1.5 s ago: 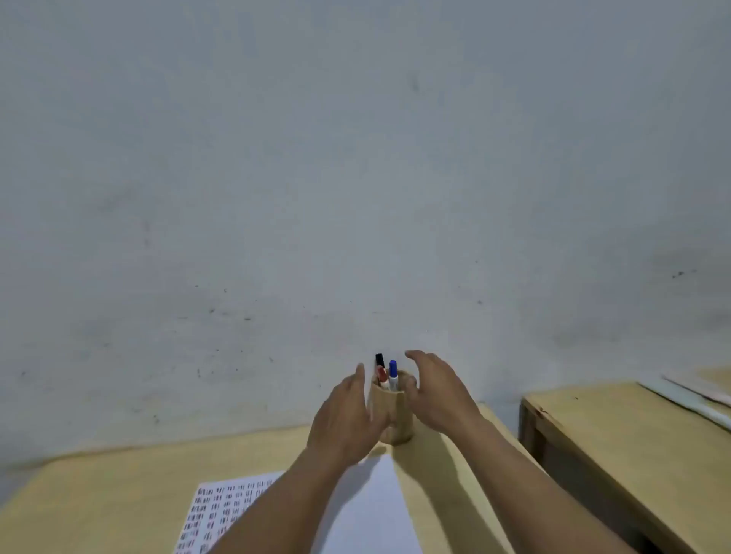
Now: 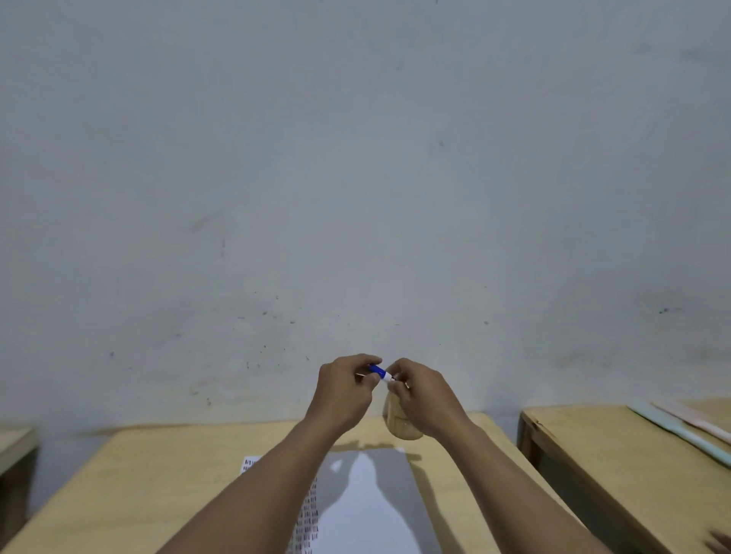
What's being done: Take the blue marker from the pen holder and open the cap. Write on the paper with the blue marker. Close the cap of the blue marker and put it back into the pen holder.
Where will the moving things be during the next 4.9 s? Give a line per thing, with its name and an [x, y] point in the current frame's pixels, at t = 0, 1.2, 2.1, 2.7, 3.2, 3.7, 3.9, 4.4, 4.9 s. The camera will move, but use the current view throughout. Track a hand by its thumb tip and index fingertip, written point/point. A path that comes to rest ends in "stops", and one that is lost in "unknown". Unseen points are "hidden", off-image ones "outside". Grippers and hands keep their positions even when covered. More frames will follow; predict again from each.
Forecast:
blue marker: [392, 380] [350, 428] [351, 471] [350, 500] [348, 502] [349, 475] [345, 468] [344, 454] [355, 439]
blue marker cap: [377, 370] [248, 434] [225, 482] [225, 482] [225, 482] [225, 482] [238, 473] [272, 451] [307, 438]
left hand: [374, 374]/[381, 362] [258, 439]/[253, 435] [204, 502]/[206, 483] [209, 526]/[215, 492] [209, 526]/[215, 493] [221, 482]/[221, 450] [231, 479]/[241, 464] [266, 440]/[271, 437] [299, 429]/[305, 429]
right hand: [394, 378]/[386, 378] [320, 422]/[317, 430] [321, 491]/[327, 505] [323, 517]/[336, 543] [325, 520]/[337, 541] [313, 476]/[319, 493] [322, 471]/[317, 481] [330, 455]/[321, 460] [341, 432]/[331, 439]

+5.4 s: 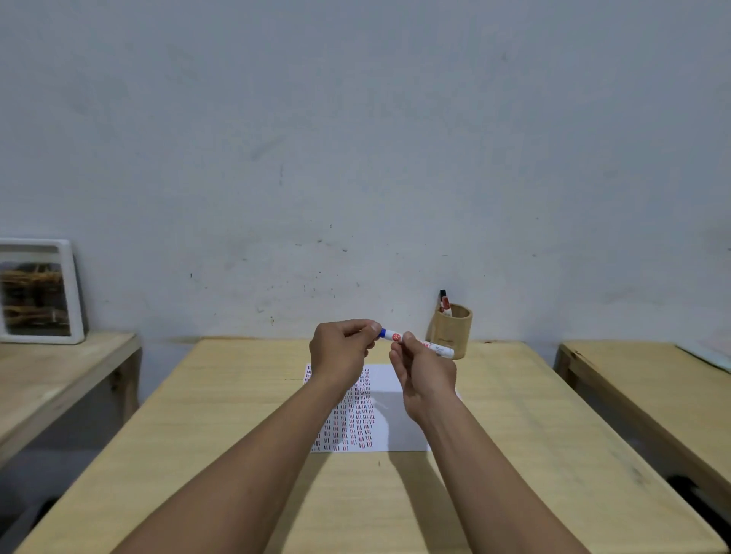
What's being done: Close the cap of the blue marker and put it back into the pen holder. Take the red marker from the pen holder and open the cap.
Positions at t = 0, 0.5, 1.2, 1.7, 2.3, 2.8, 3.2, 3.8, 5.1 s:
blue marker: [416, 344] [430, 324] [470, 284] [450, 305] stops
blue marker cap: [380, 332] [412, 310] [482, 262] [450, 293] stops
red marker: [448, 312] [448, 312] [448, 312] [448, 312] [460, 301] [465, 278] [427, 325] [430, 359] [408, 373]
red marker cap: [445, 303] [445, 303] [445, 303] [445, 303] [461, 285] [464, 254] [408, 314] [392, 349] [292, 383]
left hand: [376, 324]/[379, 325] [405, 295]/[413, 299] [459, 329]/[426, 306] [453, 340]/[447, 327] [446, 339]/[450, 323] [418, 311]/[415, 289] [411, 317]/[414, 305] [393, 348]/[396, 346] [288, 383]/[273, 361]
right hand: [401, 335]/[397, 340] [431, 328]/[430, 328] [474, 279]/[476, 274] [468, 306]/[466, 295] [460, 292]/[459, 300] [464, 265]/[463, 269] [433, 329]/[424, 325] [403, 343]/[400, 354] [381, 379]/[379, 390]

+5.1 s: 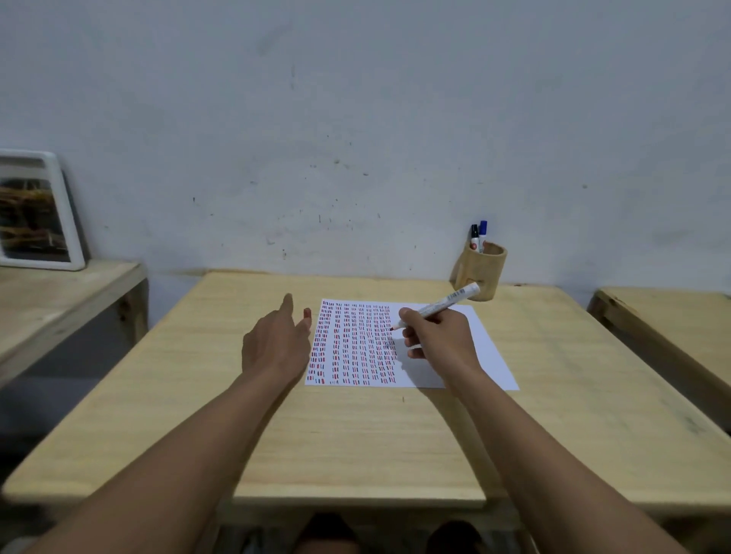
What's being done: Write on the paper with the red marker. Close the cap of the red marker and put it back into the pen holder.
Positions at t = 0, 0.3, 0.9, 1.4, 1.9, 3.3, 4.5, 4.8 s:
red marker: [437, 306] [439, 323] [431, 326] [432, 325] [442, 310] [457, 291] [462, 256] [510, 217]
red marker cap: [307, 313] [307, 313] [307, 313] [307, 313] [307, 313] [402, 294] [491, 211] [511, 193]
left hand: [302, 314]/[286, 291] [306, 340]/[305, 317] [305, 341]/[304, 319] [301, 342]/[304, 320] [309, 311]/[300, 285] [393, 288]/[399, 291] [461, 217]/[459, 216] [458, 225]/[461, 227]
right hand: [407, 312]/[404, 323] [412, 336]/[413, 351] [406, 341]/[416, 360] [407, 345]/[419, 359] [408, 317]/[411, 323] [435, 284]/[428, 292] [457, 260]/[455, 264] [509, 218]/[508, 235]

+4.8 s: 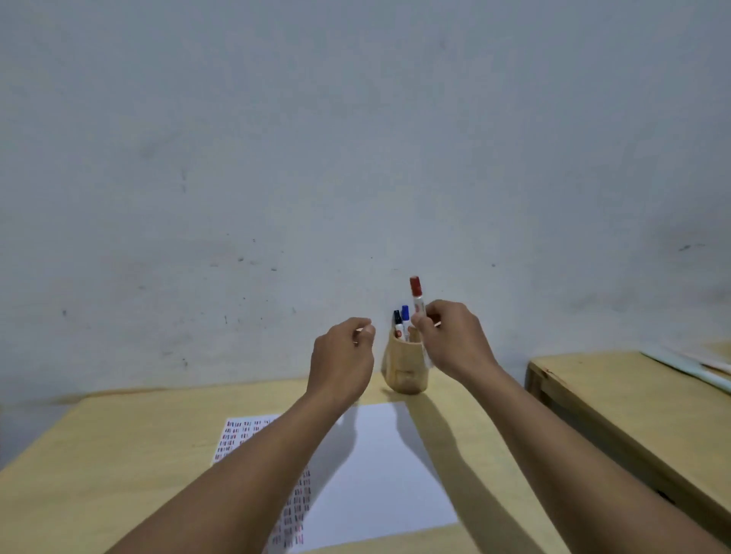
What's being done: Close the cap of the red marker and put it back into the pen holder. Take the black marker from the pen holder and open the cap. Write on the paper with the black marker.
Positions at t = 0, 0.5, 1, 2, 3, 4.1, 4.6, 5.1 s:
red marker: [419, 310] [420, 316] [416, 320] [409, 329] stops
red marker cap: [416, 286] [422, 297] [417, 303] [408, 314] stops
black marker: [400, 331] [400, 331] [400, 331] [415, 292] [389, 377] [344, 398] [358, 445] [353, 452]
black marker cap: [397, 318] [397, 318] [397, 318] [412, 258] hidden [197, 438] stops
left hand: [367, 323]/[373, 323] [423, 358]/[403, 339] [396, 369]/[403, 345] [398, 365]/[376, 332] [335, 366]/[342, 369] [184, 444]/[190, 406] [176, 496]/[190, 458] [176, 499]/[189, 460]
right hand: [419, 310]/[421, 328] [421, 306]/[420, 312] [403, 329]/[407, 329] [413, 281]/[417, 282] [350, 356]/[339, 375] [306, 403]/[297, 421] [320, 470]/[330, 490] [321, 480]/[336, 505]

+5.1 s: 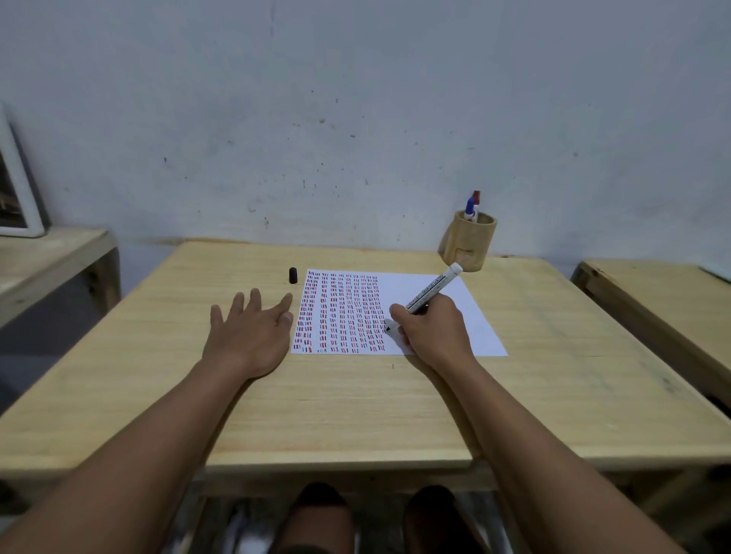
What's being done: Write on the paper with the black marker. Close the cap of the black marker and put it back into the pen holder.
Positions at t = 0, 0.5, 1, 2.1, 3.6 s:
black marker: [426, 296] [426, 294] [438, 278] [452, 249] [515, 175]
black marker cap: [292, 275] [292, 275] [292, 275] [389, 254] [537, 142]
left hand: [284, 310]/[287, 289] [286, 311]/[287, 288] [293, 270]/[293, 247] [383, 247]/[386, 252] [479, 238]/[448, 212]
right hand: [399, 312]/[411, 330] [399, 313]/[411, 330] [408, 275]/[403, 287] [427, 240]/[423, 250] [520, 168]/[524, 160]

